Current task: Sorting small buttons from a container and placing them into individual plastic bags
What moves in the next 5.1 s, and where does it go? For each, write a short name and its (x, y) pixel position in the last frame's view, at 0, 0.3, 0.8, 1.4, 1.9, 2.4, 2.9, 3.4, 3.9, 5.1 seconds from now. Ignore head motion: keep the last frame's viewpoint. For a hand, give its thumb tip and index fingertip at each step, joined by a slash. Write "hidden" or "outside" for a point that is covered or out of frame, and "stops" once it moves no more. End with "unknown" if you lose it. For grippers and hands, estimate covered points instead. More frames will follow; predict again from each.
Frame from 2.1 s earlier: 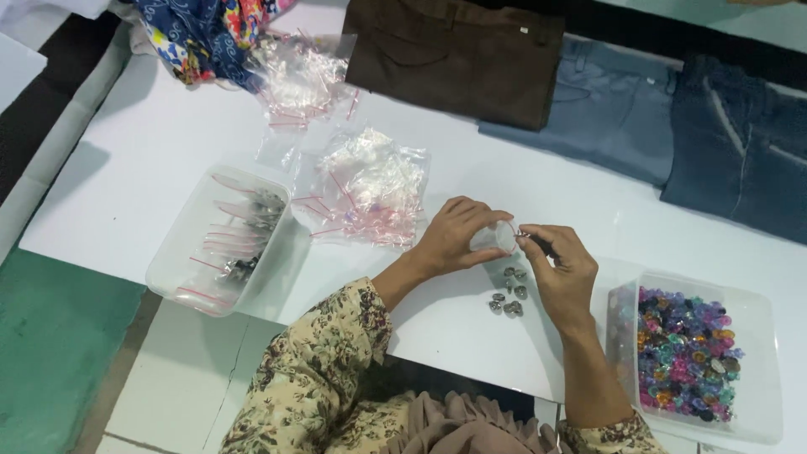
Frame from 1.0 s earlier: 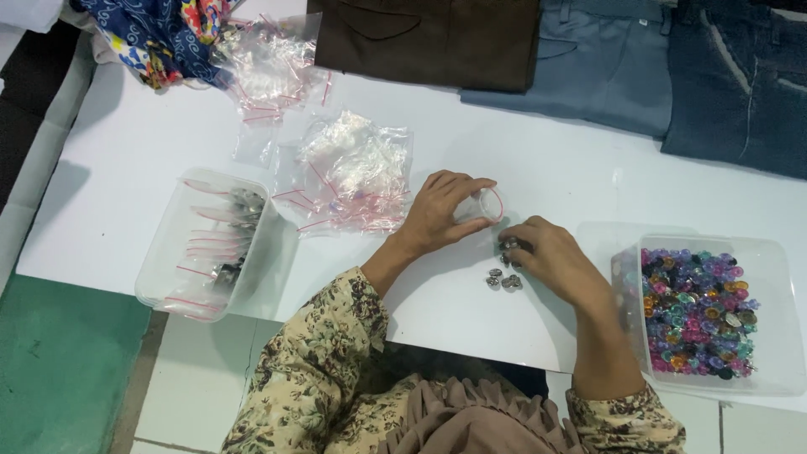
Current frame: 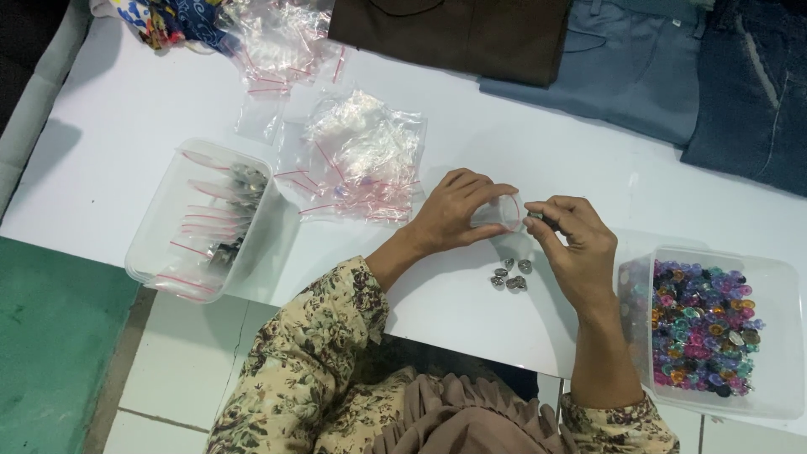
pair of silver metal buttons: (518, 265) (518, 265) (511, 263) (534, 222) (524, 221) hidden hidden hidden hidden hidden
pair of silver metal buttons: (499, 277) (499, 277) (499, 277) (499, 277) (499, 277) (499, 277) (495, 275) (518, 232) (522, 220) hidden
right hand: (533, 219)/(533, 204) (525, 220)/(524, 205) (507, 265)/(503, 250) (532, 224)/(532, 216) (526, 219)/(524, 212) (527, 228)/(525, 222) (491, 278)/(486, 271) (520, 236)/(515, 231) (523, 228)/(517, 227) (509, 289)/(503, 280)

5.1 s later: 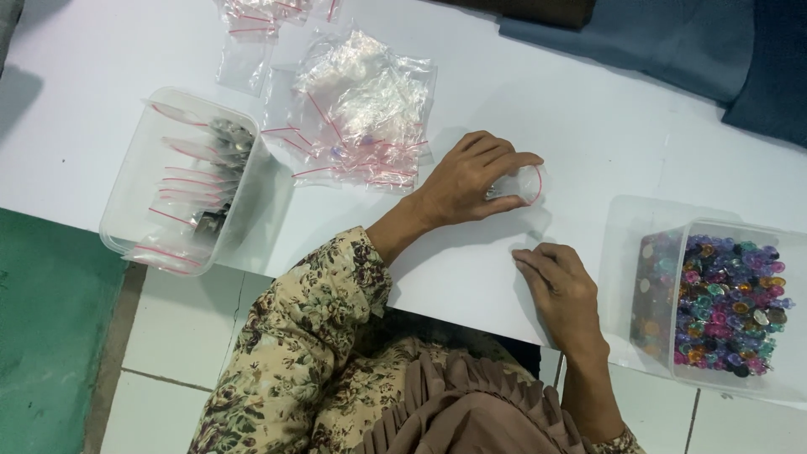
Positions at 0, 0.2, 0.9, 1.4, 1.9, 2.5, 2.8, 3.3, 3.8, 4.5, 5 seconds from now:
small clear zip bag: (523, 185) (524, 185) (527, 188) (524, 186) (506, 158) (544, 161) (558, 160) (541, 166) (538, 171) (541, 175) (546, 175)
pair of silver metal buttons: (518, 257) (522, 253) (539, 191) hidden hidden hidden hidden hidden hidden hidden hidden
left hand: (530, 202)/(538, 157) (529, 202)/(537, 159) (534, 205)/(543, 161) (531, 202)/(540, 159) (523, 171)/(492, 152) (522, 185)/(531, 150) (529, 191)/(531, 172) (520, 173)/(518, 167) (518, 175)/(513, 173) (526, 187)/(515, 188) (532, 198)/(526, 192)
right hand: (523, 262)/(517, 252) (527, 255)/(521, 247) (554, 197)/(551, 187) (553, 192)/(551, 174) (494, 200)/(518, 167) (532, 178)/(538, 171) (550, 173)/(552, 171) (535, 174)/(539, 170) (521, 185)/(526, 186) (546, 172)/(543, 185) (544, 171)/(544, 184)

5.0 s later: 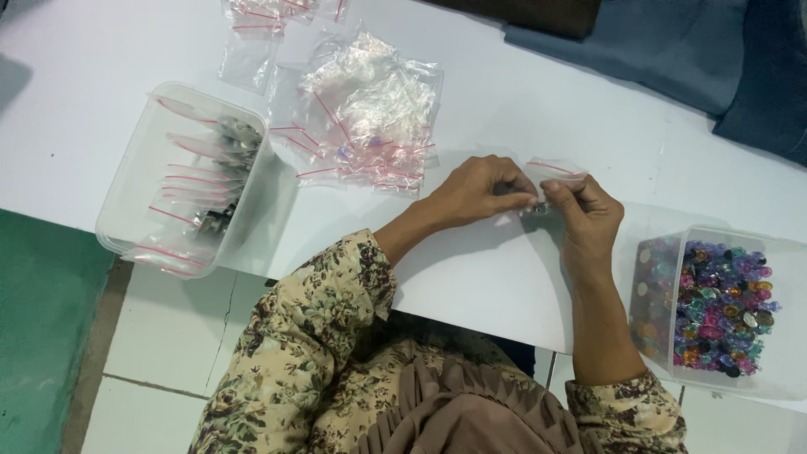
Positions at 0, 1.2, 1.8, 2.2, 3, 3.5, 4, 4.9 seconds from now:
small clear zip bag: (549, 183) (546, 175) (548, 182) (548, 184) (544, 193) (500, 192) (340, 220) (197, 174)
left hand: (534, 205)/(528, 199) (535, 188)/(533, 183) (534, 198)/(531, 194) (535, 189)/(530, 180) (539, 188)/(542, 185) (496, 179)/(501, 172) (207, 186)/(203, 174) (213, 220)/(199, 206)
right hand: (546, 179)/(546, 191) (545, 181)/(545, 199) (551, 178)/(549, 186) (539, 180)/(542, 188) (565, 183)/(555, 186) (529, 190)/(525, 185) (380, 205)/(376, 202) (203, 194)/(197, 182)

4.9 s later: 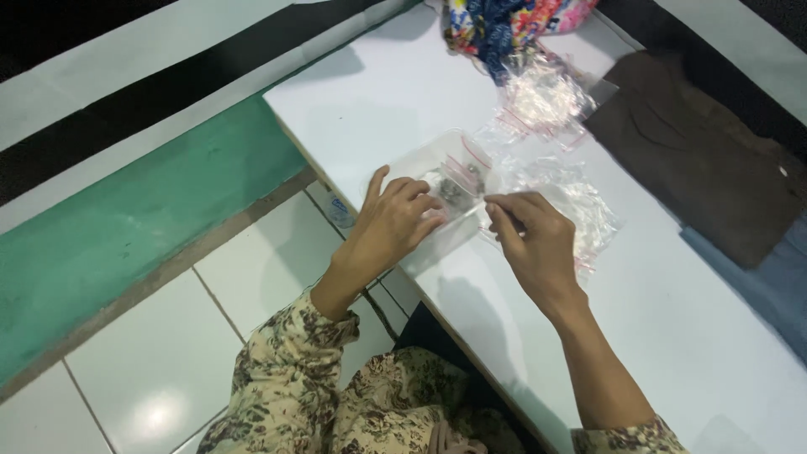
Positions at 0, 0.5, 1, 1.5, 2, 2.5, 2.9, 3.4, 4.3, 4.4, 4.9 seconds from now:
left hand: (442, 221)/(437, 207) (565, 338)/(576, 331) outside outside outside outside outside outside outside outside outside
right hand: (490, 208)/(488, 199) (643, 423)/(632, 403) outside outside outside outside outside outside outside outside outside

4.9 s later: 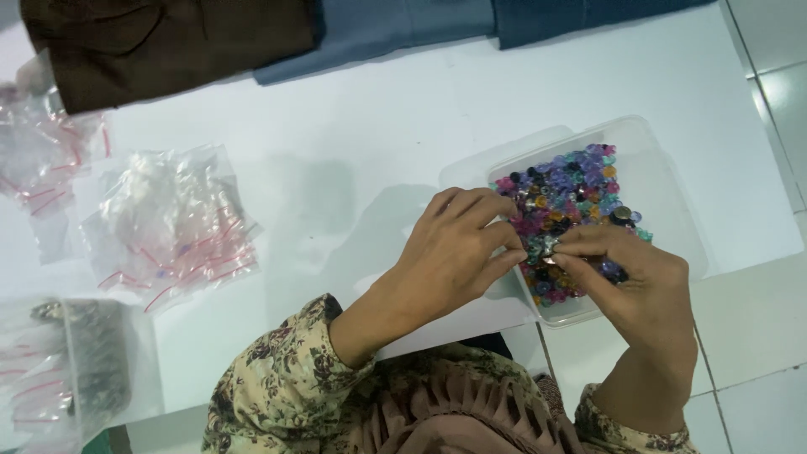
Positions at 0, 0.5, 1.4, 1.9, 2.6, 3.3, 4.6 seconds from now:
dark metal button: hidden (454, 252) (393, 232) (367, 223) stops
dark metal button: (550, 257) (511, 245) (429, 229) (391, 222) stops
left hand: (523, 254)/(512, 247) (446, 254)/(440, 247) (438, 230)/(443, 215) (544, 236)/(561, 238) (554, 224)/(561, 227) (570, 227)/(571, 216) (554, 226)/(556, 219)
right hand: (558, 263)/(561, 251) (509, 254)/(502, 233) (479, 273)/(469, 257) (629, 255)/(615, 232) (585, 254)/(581, 241) (582, 248)/(581, 234) (567, 282)/(555, 263)

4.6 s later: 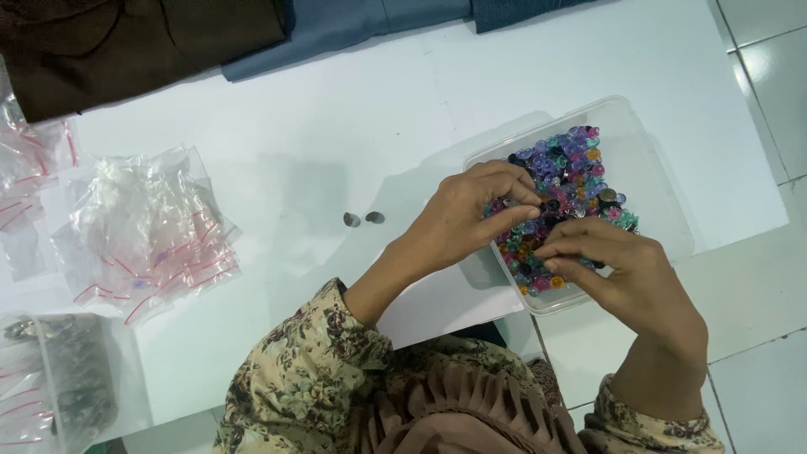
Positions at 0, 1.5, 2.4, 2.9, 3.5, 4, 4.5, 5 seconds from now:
dark metal button: (542, 208) (361, 230) (347, 231) stops
dark metal button: (538, 259) (370, 230) stops
dark metal button: hidden hidden hidden (511, 233) (500, 228) (340, 240) (344, 252) (344, 247)
dark metal button: hidden hidden hidden hidden hidden (462, 247) (353, 251) (355, 250)
left hand: (534, 213)/(537, 205) (352, 233)/(356, 223) (501, 226)/(508, 222) (507, 240)/(510, 222) (498, 230)/(498, 223) (351, 246)/(347, 237) (343, 254)/(340, 250) (352, 244)/(354, 236)
right hand: (551, 269)/(538, 250) (390, 262)/(369, 244) (523, 249)/(522, 231) (524, 238)/(525, 228) (526, 244)/(521, 229) (470, 246)/(476, 239) (361, 246)/(366, 243) (388, 312)/(380, 301)

